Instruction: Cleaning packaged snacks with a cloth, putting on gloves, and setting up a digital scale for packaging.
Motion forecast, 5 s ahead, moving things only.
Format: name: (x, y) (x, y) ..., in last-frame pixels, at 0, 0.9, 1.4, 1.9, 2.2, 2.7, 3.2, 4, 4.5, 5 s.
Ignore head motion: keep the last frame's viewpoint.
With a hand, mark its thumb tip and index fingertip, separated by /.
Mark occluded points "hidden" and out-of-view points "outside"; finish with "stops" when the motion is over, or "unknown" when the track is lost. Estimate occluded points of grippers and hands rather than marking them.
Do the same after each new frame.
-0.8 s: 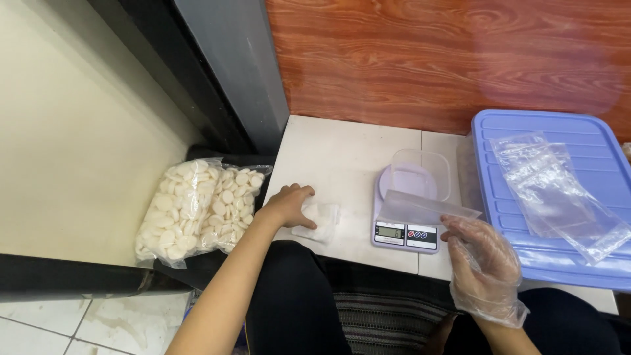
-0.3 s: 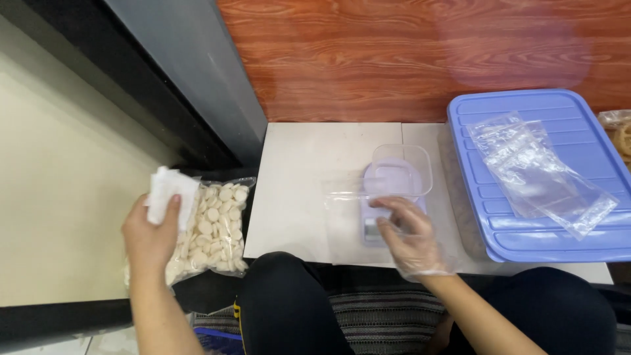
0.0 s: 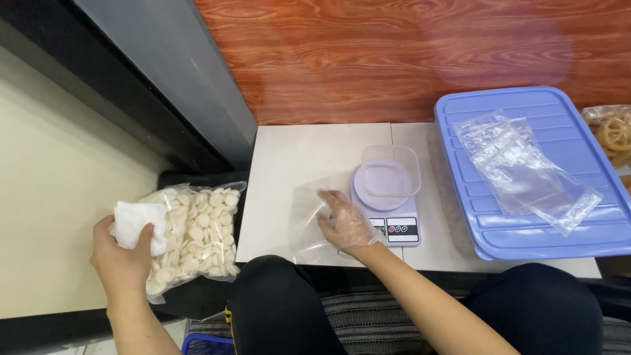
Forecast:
white cloth: (140, 225) (120, 242) stops
single clear plastic bag: (317, 222) (305, 220) (305, 220) (305, 220) (305, 220) (305, 220) (305, 220) hidden hidden hidden
stack of clear plastic bags: (523, 170) (523, 170) (523, 170) (500, 174) (488, 172) (560, 138) (447, 167) (286, 208) (268, 218) (265, 229)
left hand: (147, 226)/(115, 218) (230, 257)/(223, 244) (288, 306)/(237, 273) (303, 303)/(256, 273) (301, 301)/(256, 272) (296, 300)/(256, 273) stops
right hand: (320, 216)/(319, 193) (320, 219)/(314, 201) (540, 172)/(568, 148) (490, 175)/(543, 158) (489, 180)/(527, 165) (568, 157)/(587, 139) unknown

